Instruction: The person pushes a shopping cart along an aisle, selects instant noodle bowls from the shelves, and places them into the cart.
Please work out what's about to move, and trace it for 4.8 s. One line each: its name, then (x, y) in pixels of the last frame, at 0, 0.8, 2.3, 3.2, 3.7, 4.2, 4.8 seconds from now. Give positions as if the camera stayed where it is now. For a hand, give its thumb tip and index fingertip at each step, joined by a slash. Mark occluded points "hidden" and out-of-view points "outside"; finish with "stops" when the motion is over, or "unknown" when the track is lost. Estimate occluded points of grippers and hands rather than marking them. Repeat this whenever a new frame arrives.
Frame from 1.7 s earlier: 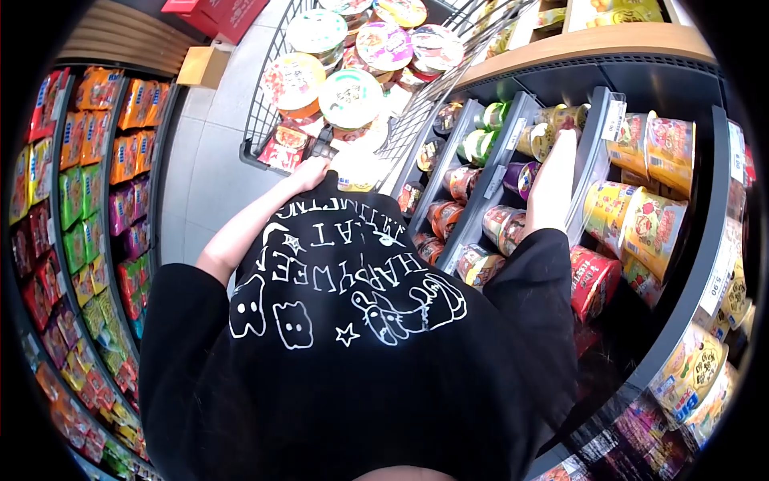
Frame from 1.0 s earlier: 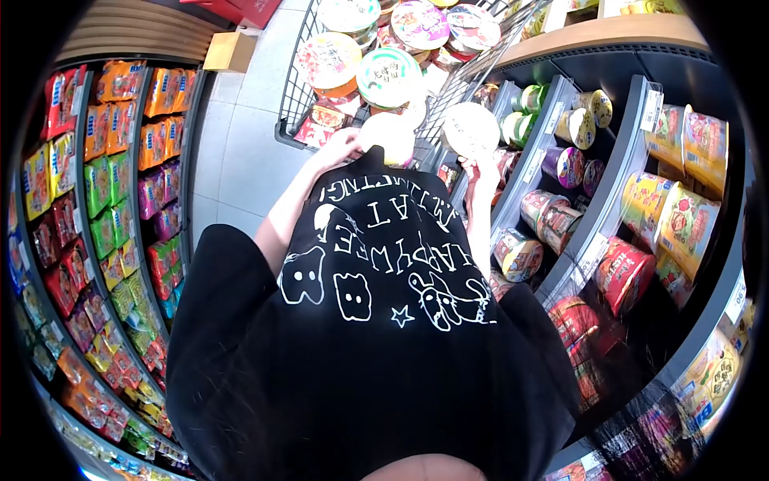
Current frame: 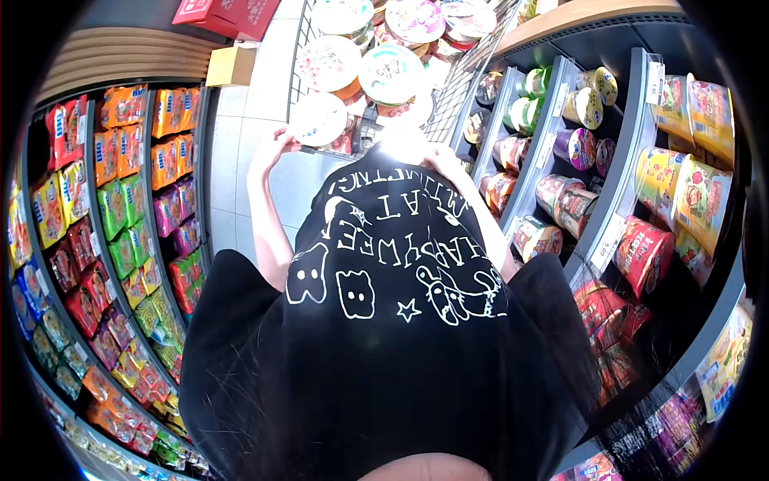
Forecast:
yellow noodle cup: (318, 119) (366, 123) (433, 112) (429, 108) (429, 108) (432, 110) (504, 103)
left hand: (294, 129)/(300, 130) (341, 128)/(345, 133) (410, 109)/(409, 119) (372, 138)/(373, 144) (362, 142)/(367, 143) stops
right hand: (423, 156)/(420, 158) (436, 125)/(429, 119) (448, 134)/(454, 121) (565, 144)/(557, 140) (579, 159)/(573, 153) (429, 126)/(447, 102) (497, 87)/(503, 86)

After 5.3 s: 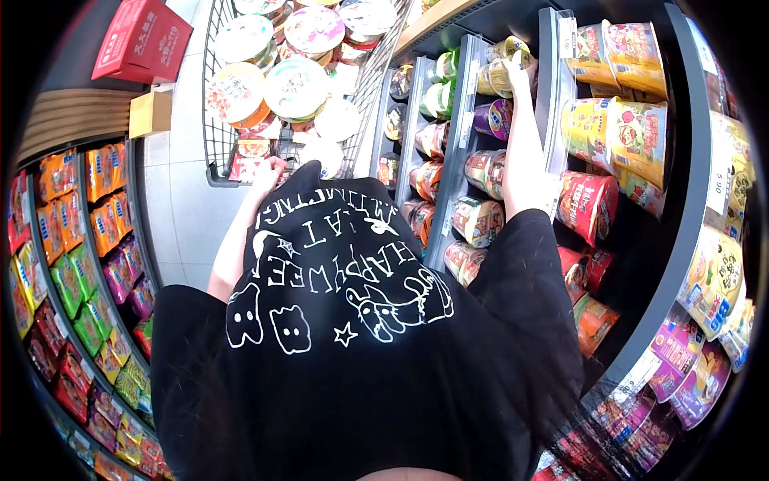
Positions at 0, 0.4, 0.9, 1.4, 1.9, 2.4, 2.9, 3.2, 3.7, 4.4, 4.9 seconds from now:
yellow noodle cup: (502, 78) (511, 72) (511, 72) (511, 72) (511, 72) (514, 65) (521, 50) stops
yellow noodle cup: (321, 158) (321, 158) (322, 138) (334, 132) (339, 156) (310, 148) (306, 152) (321, 143) (333, 136) (501, 78) (502, 73)
left hand: (280, 166)/(285, 164) (283, 168)/(287, 166) (316, 144)/(308, 128) (331, 142)/(325, 121) (324, 153)/(331, 130) (286, 151)/(285, 131) (281, 153)/(278, 140) (298, 141)/(294, 124) (329, 135)/(321, 113) (309, 142)/(312, 125) (306, 157)/(300, 148)
right hand: (498, 58)/(536, 59) (353, 102)/(368, 73) (333, 117)/(336, 101) (342, 126)/(346, 110) (430, 109)/(452, 102) (512, 57)/(538, 70) (519, 40)/(533, 59) (514, 40)/(539, 57) (334, 167)/(355, 90) (511, 55)/(533, 64) (482, 68)/(517, 68)

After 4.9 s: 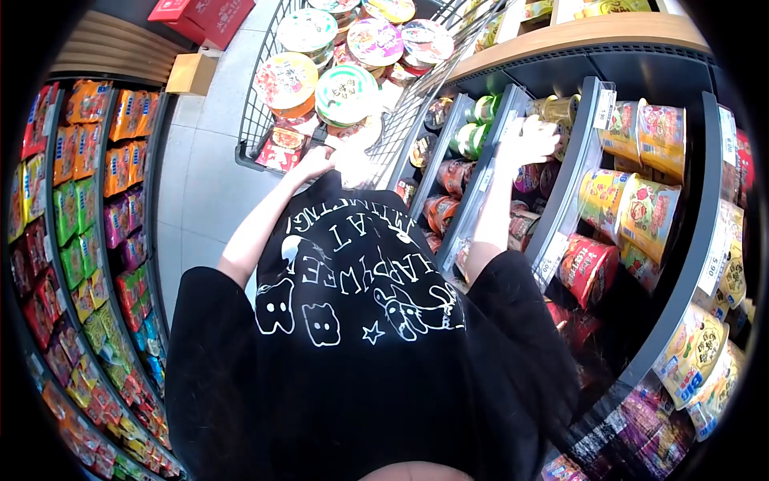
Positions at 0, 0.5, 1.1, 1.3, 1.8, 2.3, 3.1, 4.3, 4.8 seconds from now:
purple noodle cup: (350, 166) (347, 160) (363, 153) (394, 161) (531, 173) stops
green noodle bowl: (346, 95) (346, 95) (346, 95) (346, 95) (346, 95) (346, 95) (346, 95) (364, 158) (349, 171)
left hand: (336, 162)/(332, 152) (337, 174)/(334, 162) (346, 158)/(338, 150) (362, 172)/(367, 153) (379, 165)/(391, 150) (351, 154)/(361, 138) (334, 137)/(333, 132) (331, 152)/(325, 160) (317, 165)/(316, 168)
right hand: (521, 121)/(552, 128) (348, 167)/(358, 146) (340, 170)/(377, 133) (363, 173)/(412, 140) (528, 162)/(558, 178) (545, 135)/(569, 149) (532, 113)/(568, 121) (382, 180)/(395, 160) (371, 181)/(377, 162)

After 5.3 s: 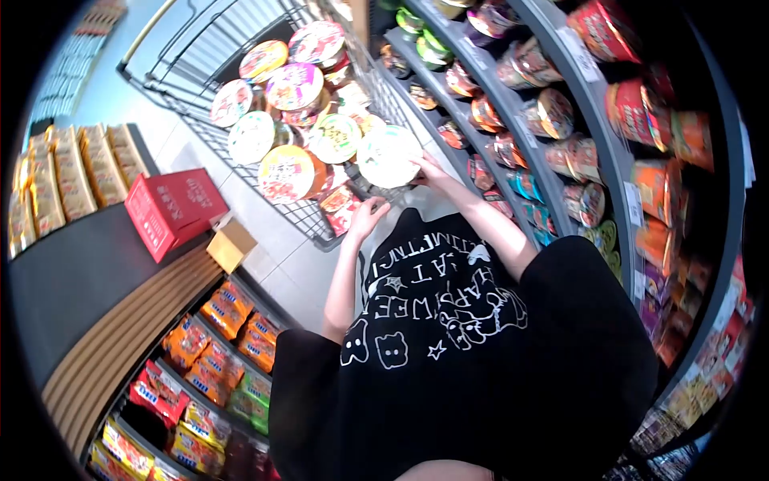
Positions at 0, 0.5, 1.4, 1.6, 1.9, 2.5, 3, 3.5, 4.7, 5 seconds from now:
metal shopping cart: (294, 120) (337, 134) (413, 201) (428, 229) (450, 255) (492, 307) (499, 346) (493, 333) stops
green noodle bowl: (389, 156) (421, 180) (586, 308) (584, 318) (604, 336) (610, 331) (605, 321) (609, 333) stops
green noodle bowl: (334, 138) (334, 138) (334, 138) (334, 138) (334, 138) (334, 138) (334, 138) (456, 286) (559, 327) (604, 314)
left hand: (386, 204)/(382, 199) (396, 204)/(390, 205) (418, 243)/(407, 243) (430, 260)/(413, 258) (442, 276)/(426, 274) (471, 308)/(458, 306) (488, 328)/(480, 326) (461, 303)/(461, 301) (540, 365)/(538, 363) (534, 363)/(534, 359)
right hand: (406, 157)/(407, 150) (438, 181)/(433, 167) (587, 314)/(575, 303) (587, 326)/(571, 315) (606, 341)/(596, 329) (617, 340)/(613, 331) (616, 331)/(612, 320) (587, 327)/(586, 320) (573, 347)/(566, 328) (609, 331)/(600, 318)

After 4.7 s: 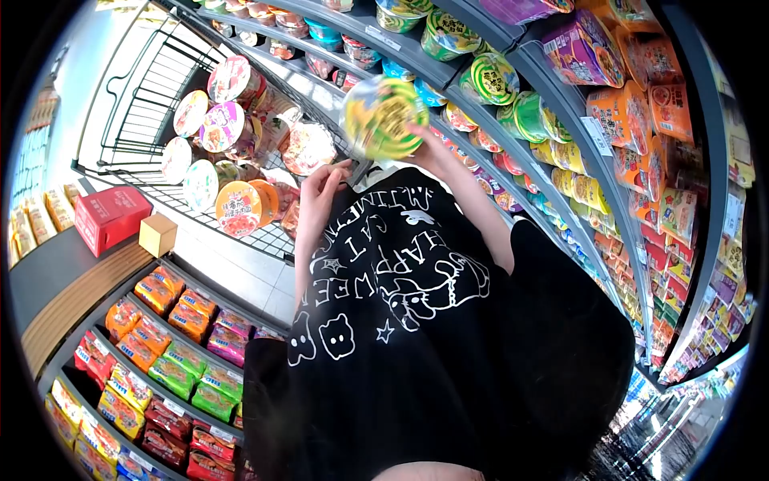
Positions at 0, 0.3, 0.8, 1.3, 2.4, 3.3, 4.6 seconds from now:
metal shopping cart: (231, 147) (231, 147) (231, 147) (227, 146) (239, 155) (214, 140) (214, 140)
green noodle bowl: (384, 119) (489, 86) (497, 80) stops
green noodle bowl: (201, 185) (201, 185) (201, 185) (201, 185) (201, 185) (193, 176) (404, 60)
left hand: (338, 172)/(345, 176) (325, 172)/(332, 170) (315, 178)/(321, 172) (328, 202)/(316, 191) (321, 199)/(323, 197) (195, 194)/(200, 198) (314, 177)/(317, 173)
right hand: (413, 127)/(404, 118) (508, 95)/(491, 97) (522, 84)/(508, 88) (449, 45)/(438, 50) (388, 7)/(390, 0) (371, 133)/(366, 105) (423, 70)/(414, 67)

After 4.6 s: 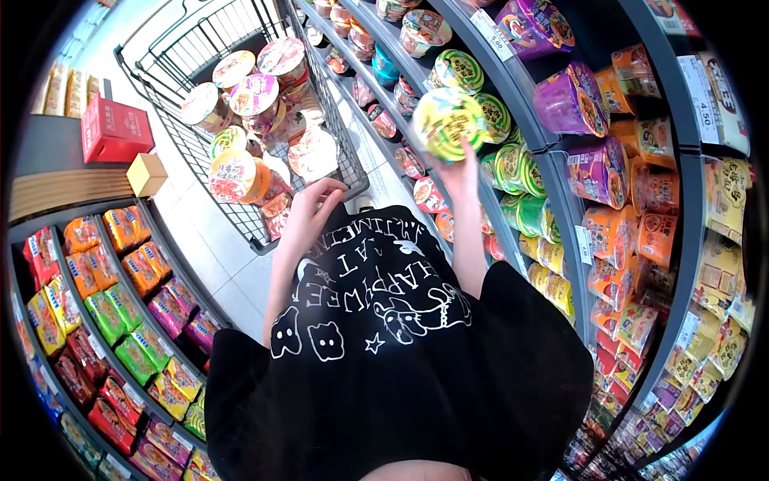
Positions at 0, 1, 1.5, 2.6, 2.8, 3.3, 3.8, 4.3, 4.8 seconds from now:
green noodle bowl: (449, 124) (489, 119) stops
orange noodle bowl: (234, 176) (236, 172) (243, 171) (389, 181) (473, 178) (661, 258) (639, 247) (634, 232) (634, 232)
left hand: (339, 193)/(342, 191) (252, 176)/(219, 153) (260, 182)/(227, 148) (386, 209)/(378, 144) (395, 186)/(395, 135) (394, 180)/(397, 137) (343, 184)/(327, 149) (254, 186)/(241, 198) (248, 194)/(250, 196)
right hand: (463, 141)/(454, 134) (484, 141)/(478, 140) (422, 157)/(420, 157) (383, 228)/(417, 158) (438, 218)/(510, 178) (637, 250)/(659, 299) (642, 228)/(656, 268) (570, 202)/(596, 228) (433, 176)/(451, 154)

